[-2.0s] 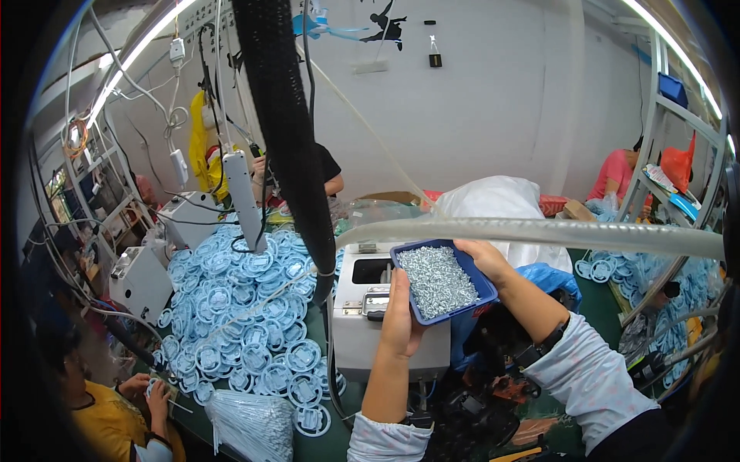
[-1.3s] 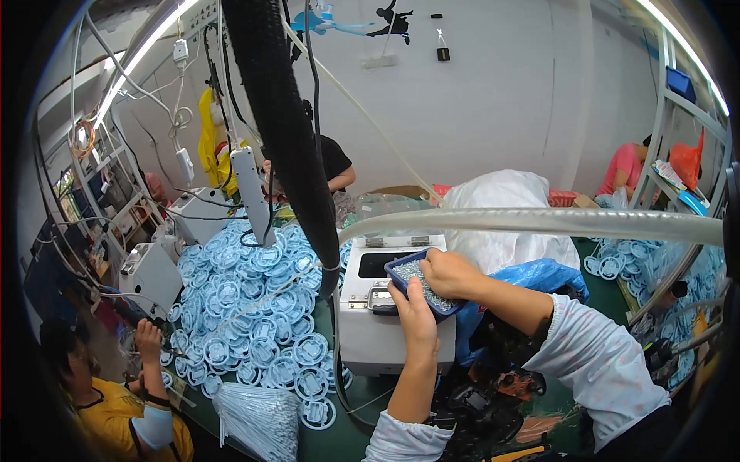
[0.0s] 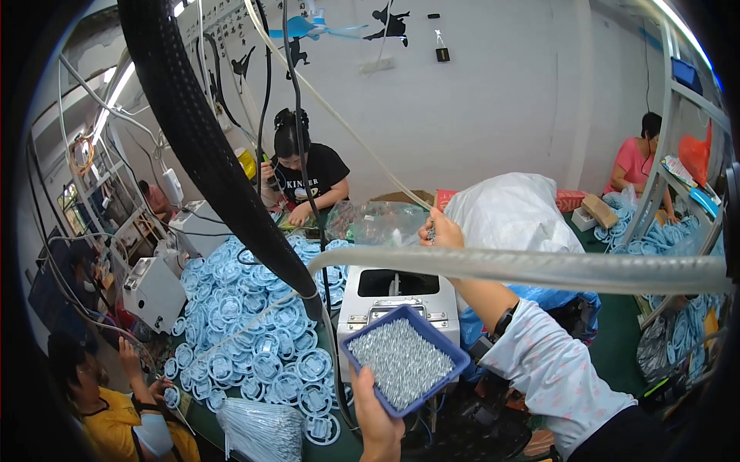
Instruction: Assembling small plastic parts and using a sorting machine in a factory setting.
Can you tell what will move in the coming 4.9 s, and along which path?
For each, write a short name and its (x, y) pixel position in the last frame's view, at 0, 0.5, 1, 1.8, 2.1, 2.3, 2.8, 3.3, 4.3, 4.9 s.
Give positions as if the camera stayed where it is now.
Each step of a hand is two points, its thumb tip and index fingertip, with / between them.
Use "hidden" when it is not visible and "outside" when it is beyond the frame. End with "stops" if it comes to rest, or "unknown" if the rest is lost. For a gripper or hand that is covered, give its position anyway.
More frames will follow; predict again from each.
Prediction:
blue plastic tray of screws: (404, 360) (404, 390) (393, 395) (406, 422) (400, 402) (409, 405) (412, 380) (408, 339) (395, 374) (392, 394)
handful of small silver screws: (430, 232) (427, 275) hidden hidden hidden hidden hidden hidden hidden hidden
handful of small silver screws: hidden hidden hidden hidden hidden hidden (402, 377) (418, 287) (428, 267) hidden
left hand: (366, 373)/(367, 351) (359, 404)/(375, 389) (357, 407)/(359, 384) (370, 434)/(370, 410) (371, 412)/(365, 384) (378, 404)/(376, 374) (379, 374)/(387, 354) (369, 333)/(377, 317) (345, 383)/(359, 362) (358, 406)/(358, 376)
right hand: (433, 207)/(429, 221) (419, 232)/(414, 237) (407, 271)/(403, 273) (425, 271)/(410, 268) (393, 348)/(385, 346) (383, 396)/(382, 389) (384, 370)/(396, 368) (394, 263)/(400, 278) (423, 233)/(419, 249) (404, 278)/(412, 277)

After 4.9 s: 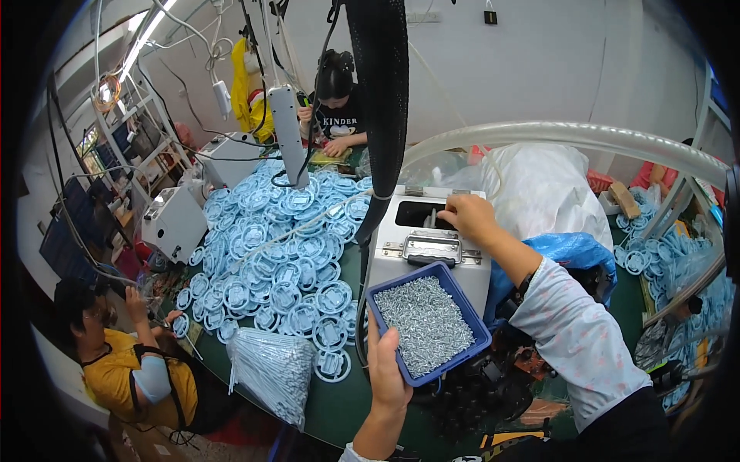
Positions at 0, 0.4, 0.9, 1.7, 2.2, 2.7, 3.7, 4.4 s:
blue plastic tray of screws: (427, 323) (422, 348) (430, 390) (439, 427) (423, 433) (459, 406) hidden (491, 460)
thin metal magnetic rod: hidden hidden hidden hidden hidden hidden (694, 295) (689, 375)
left hand: (393, 331)/(394, 302) (375, 361)/(387, 333) (394, 397)/(407, 374) (393, 428)/(404, 409) (386, 442)/(403, 428) (405, 433)/(422, 423) unknown
right hand: (444, 216)/(451, 217) (443, 188)/(439, 190) (453, 169)/(447, 189) (450, 198)/(441, 211) (442, 258)/(439, 252) unknown

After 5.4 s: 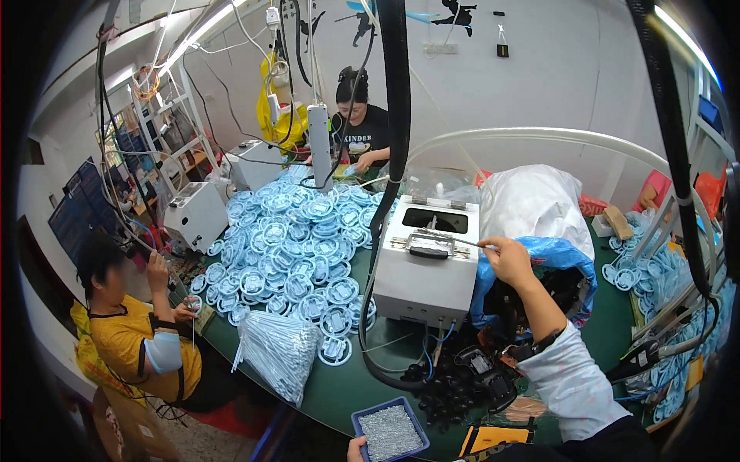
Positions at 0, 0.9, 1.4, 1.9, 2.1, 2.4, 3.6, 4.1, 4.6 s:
blue plastic tray of screws: (390, 432) (389, 426) (391, 419) (394, 421) (391, 422) (391, 423) (392, 410) (385, 415) (378, 381)
clear hinged machine lid: (439, 185) (439, 185) (439, 185) (439, 185) (439, 185) (439, 185) (440, 192) (441, 222) (441, 222)
thin metal magnetic rod: (459, 239) (472, 214) (503, 215) (489, 245) (477, 228) (460, 234) (443, 203) (464, 204) (484, 209)
left hand: (362, 438)/(378, 429) (361, 435)/(376, 427) (363, 427)/(378, 420) (367, 429)/(382, 421) (364, 430)/(378, 423) (365, 431)/(380, 423) (365, 423)/(377, 417) (361, 432)/(374, 425) (346, 389)/(365, 381)
right hand: (488, 250)/(484, 246) (499, 223)/(493, 221) (531, 226)/(527, 224) (523, 260)/(520, 256) (510, 248)/(505, 243) (495, 245)/(491, 243) (456, 215)/(456, 212) (494, 211)/(491, 211) (503, 221)/(501, 221)

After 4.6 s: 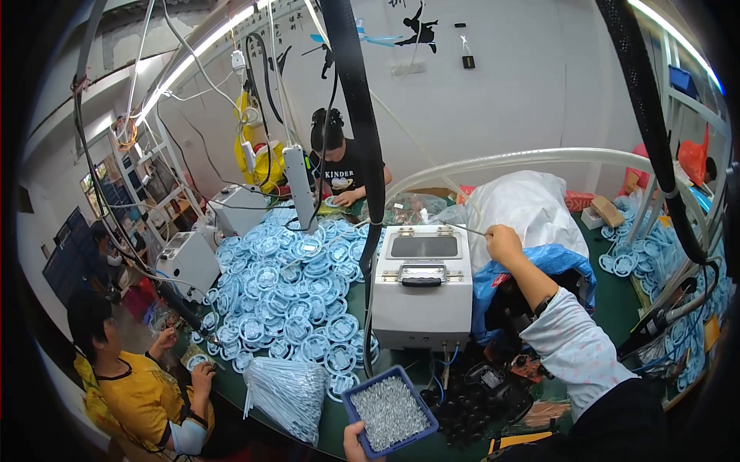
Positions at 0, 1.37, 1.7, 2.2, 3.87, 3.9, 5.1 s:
blue plastic tray of screws: (390, 412) (419, 234) stops
thin metal magnetic rod: (467, 229) (543, 247) (544, 251) (546, 256) (514, 329) (515, 329) (524, 430)
left hand: (359, 424)/(376, 414) (411, 222)/(394, 237) (420, 231)/(418, 236) (413, 241)/(411, 242) (476, 299)/(481, 292) (476, 299)/(482, 292) (402, 427)/(409, 424)
right hand: (488, 237)/(486, 237) (576, 299)/(573, 290) (578, 300)/(575, 291) (581, 305)/(577, 296) (551, 365)/(538, 368) (552, 365)/(539, 368) (560, 427)/(555, 424)

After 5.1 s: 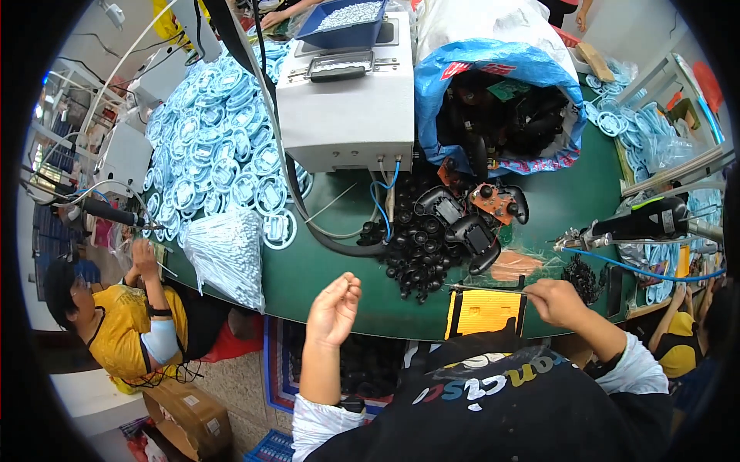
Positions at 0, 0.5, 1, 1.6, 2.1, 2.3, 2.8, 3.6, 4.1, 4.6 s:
thin metal magnetic rod: (490, 290) (476, 290) (399, 259) (407, 238) (444, 282) (458, 259) (449, 264) (434, 288) (463, 259) (510, 232)
left hand: (341, 279)/(350, 275) (344, 302)/(348, 294) (329, 319)/(334, 315) (337, 303)/(345, 298) (388, 257)/(397, 256) (367, 248)/(380, 247) (367, 282)/(375, 275) (370, 299)/(380, 298) (396, 237)/(404, 236) (357, 156)/(366, 157)
right hand: (533, 298)/(527, 292) (520, 296)/(515, 292) (445, 264)/(441, 261) (460, 247)/(454, 246) (497, 291)/(488, 290) (521, 283)/(512, 280) (495, 276)/(492, 271) (482, 289)/(477, 284) (515, 277)/(511, 272) (556, 272)/(545, 270)

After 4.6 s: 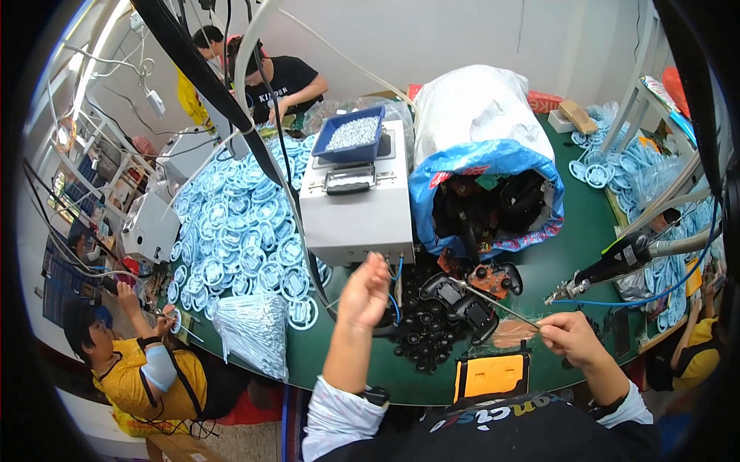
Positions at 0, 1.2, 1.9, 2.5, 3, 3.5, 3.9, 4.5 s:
thin metal magnetic rod: (499, 305) (670, 314) (662, 217) hidden hidden hidden hidden hidden
large white woven sack with blue rim: (483, 141) (483, 141) (483, 141) (485, 140) (469, 151) (457, 147) (458, 152) (447, 168)
left hand: (370, 255)/(377, 255) (321, 122)/(321, 126) (342, 247)/(338, 243) (463, 204)/(446, 166) (477, 214)/(468, 209) (478, 242)/(472, 229) (499, 249)/(483, 237) (479, 293)/(478, 276)
right hand: (543, 331)/(534, 331) (665, 334)/(660, 330) (667, 223)/(663, 219) (659, 223)/(660, 213) (596, 180)/(592, 174) (490, 111)/(498, 117) (493, 113)/(492, 121) (522, 287)/(521, 282)

